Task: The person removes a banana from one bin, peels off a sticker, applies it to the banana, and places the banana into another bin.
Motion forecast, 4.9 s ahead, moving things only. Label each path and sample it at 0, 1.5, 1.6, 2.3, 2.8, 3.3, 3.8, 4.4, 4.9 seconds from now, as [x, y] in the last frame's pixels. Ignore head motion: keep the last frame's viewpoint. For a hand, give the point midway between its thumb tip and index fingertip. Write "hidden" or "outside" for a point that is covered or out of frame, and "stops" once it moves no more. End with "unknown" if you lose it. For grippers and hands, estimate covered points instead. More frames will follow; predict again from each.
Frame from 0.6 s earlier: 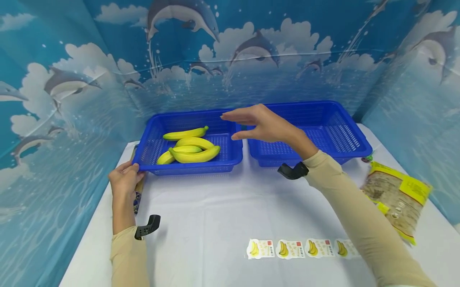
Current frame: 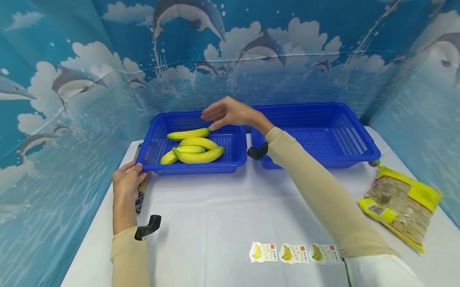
yellow banana: [189, 134] [191, 133] [192, 132] [200, 119] [215, 144] [242, 177] [268, 206] [272, 213] [272, 210]
right hand: [214, 122] [217, 127] [218, 124] [232, 108] [250, 126] [277, 154] [303, 182] [305, 193] [302, 192]

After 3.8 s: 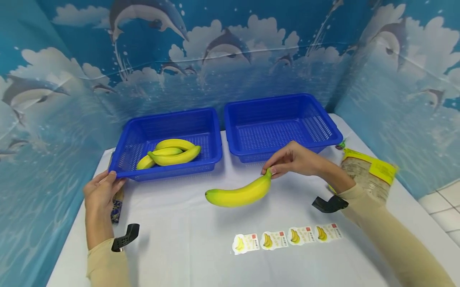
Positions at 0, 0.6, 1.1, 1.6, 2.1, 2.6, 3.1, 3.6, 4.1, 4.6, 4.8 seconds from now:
yellow banana: [240, 197] [247, 204] [248, 201] [247, 198] stops
white sticker with banana picture: [246, 243] [246, 243] [246, 243] [246, 243] [246, 243] [246, 243] [246, 243] [246, 240] [249, 240] [252, 228] [252, 227]
clear strip of banana stickers: [287, 238] [287, 238] [287, 238] [287, 238] [287, 238] [287, 238] [287, 238] [286, 236] [287, 237] [288, 230] [289, 227]
left hand: [119, 171] [120, 171] [119, 170] [116, 169] [162, 176] [243, 228] [246, 242] [244, 240] [246, 235] stops
right hand: [273, 171] [278, 182] [276, 181] [273, 178] [274, 177] [277, 177] [273, 210] [262, 231] [252, 233] [255, 222] [256, 220]

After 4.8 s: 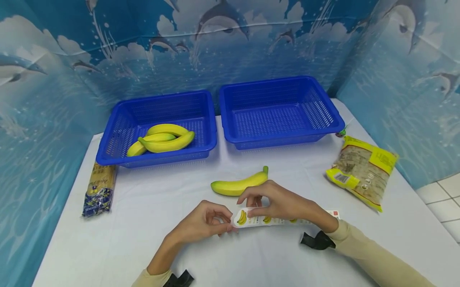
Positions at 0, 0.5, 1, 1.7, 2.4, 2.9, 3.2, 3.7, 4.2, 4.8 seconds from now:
white sticker with banana picture: [247, 218] [247, 219] [248, 222] [251, 224] [253, 220] [251, 207] [248, 201] [244, 196] [242, 187] [242, 186]
clear strip of banana stickers: [285, 218] [284, 222] [284, 226] [284, 227] [288, 235] [283, 239] stops
left hand: [241, 225] [243, 227] [245, 228] [246, 228] [237, 230] [230, 230] [238, 217] [240, 201] [237, 187] [236, 187]
right hand: [251, 211] [247, 218] [246, 226] [251, 225] [253, 212] [255, 199] [256, 192] [257, 190] [260, 183] [261, 185]

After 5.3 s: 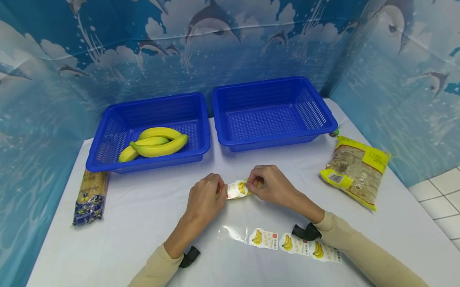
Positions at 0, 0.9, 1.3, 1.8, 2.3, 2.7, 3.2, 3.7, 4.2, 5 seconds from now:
yellow banana: [236, 191] [237, 190] [237, 191] [238, 190] [240, 190] [243, 190] [247, 188] [255, 184] [262, 185] [268, 177]
white sticker with banana picture: [237, 189] [236, 190] [237, 190] [237, 190] [238, 190] [240, 190] [244, 187] [255, 183] [263, 184] [271, 176]
left hand: [231, 189] [236, 193] [235, 193] [232, 194] [233, 193] [235, 193] [239, 192] [240, 174] [230, 152] [231, 145]
right hand: [256, 187] [249, 191] [249, 191] [253, 186] [265, 168] [268, 165] [270, 167] [281, 163] [289, 162] [295, 149]

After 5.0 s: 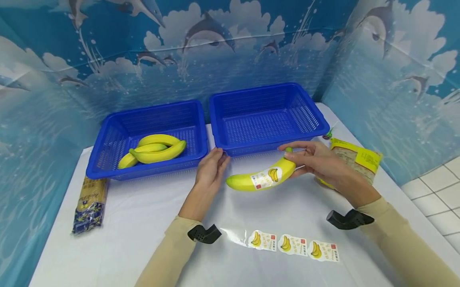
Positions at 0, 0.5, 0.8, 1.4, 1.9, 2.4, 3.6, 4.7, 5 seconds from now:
yellow banana: [263, 179] [255, 149] [249, 125] [244, 102] [241, 105] [241, 113] [243, 117] stops
white sticker with banana picture: [266, 179] [261, 148] [255, 124] [248, 102] [242, 105] [242, 113] [245, 118] stops
right hand: [288, 152] [284, 125] [280, 106] [273, 89] [266, 95] [263, 103] [268, 110] [274, 101] [273, 91]

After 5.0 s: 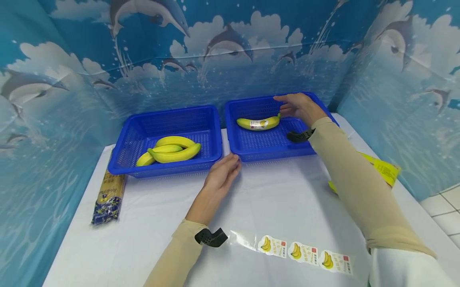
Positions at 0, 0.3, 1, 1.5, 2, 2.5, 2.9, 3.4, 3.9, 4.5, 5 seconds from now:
left hand: [243, 157] [243, 162] [229, 163] [200, 160] [166, 155] [126, 155] [112, 161] [114, 165] [120, 166] stops
right hand: [288, 99] [279, 96] [260, 115] [245, 136] [239, 147] [237, 151] [234, 152] [234, 153] [234, 153] [222, 132] [192, 119]

